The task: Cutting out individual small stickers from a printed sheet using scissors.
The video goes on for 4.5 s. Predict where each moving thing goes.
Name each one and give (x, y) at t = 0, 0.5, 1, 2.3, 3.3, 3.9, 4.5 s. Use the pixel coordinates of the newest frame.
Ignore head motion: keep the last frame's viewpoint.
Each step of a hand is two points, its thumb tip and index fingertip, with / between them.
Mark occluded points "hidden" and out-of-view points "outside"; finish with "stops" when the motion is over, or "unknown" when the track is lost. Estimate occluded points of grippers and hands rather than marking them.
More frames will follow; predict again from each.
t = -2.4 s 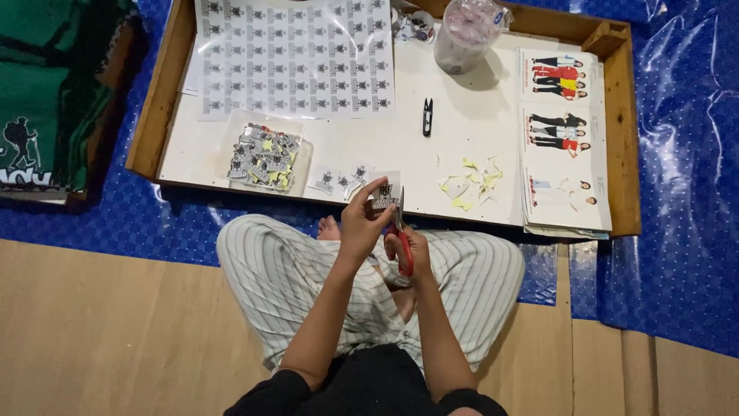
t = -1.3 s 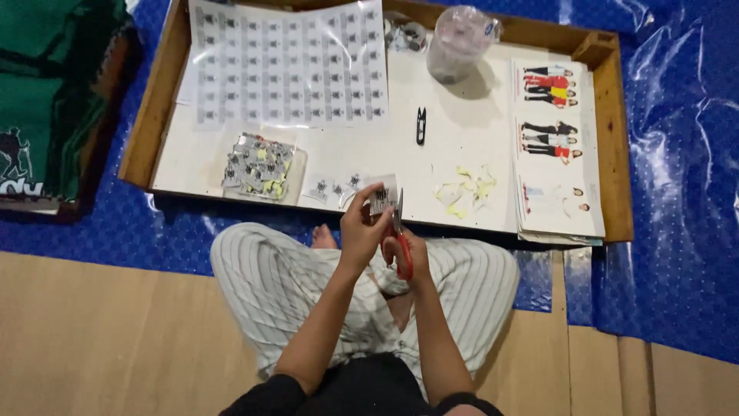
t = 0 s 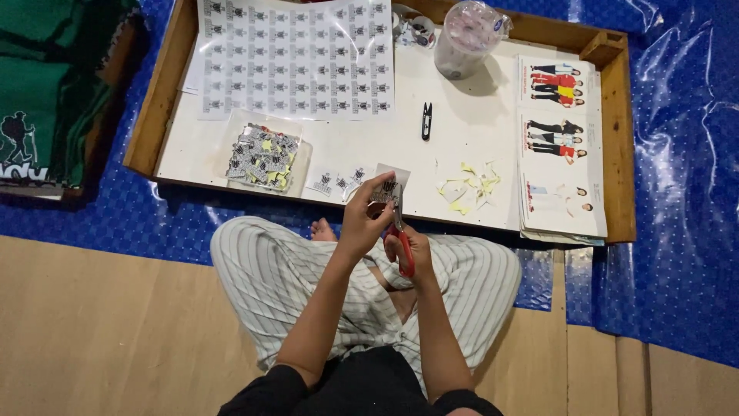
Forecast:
left hand: (392, 205)/(392, 173) (392, 204)/(397, 169) (392, 207)/(401, 172) (400, 207)/(400, 169) (391, 211)/(408, 174) stops
right hand: (384, 235)/(389, 256) (388, 237)/(390, 254) (391, 241)/(387, 246) (393, 239)/(388, 240) (391, 248)/(399, 263) stops

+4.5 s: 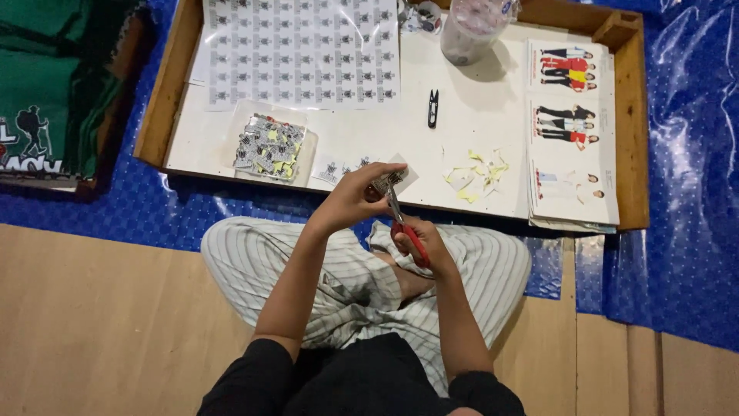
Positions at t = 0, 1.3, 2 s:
left hand: (387, 202)/(405, 166) (398, 196)/(390, 169) (394, 199)/(390, 170)
right hand: (390, 235)/(403, 251) (397, 226)/(393, 232) (396, 228)/(387, 212)

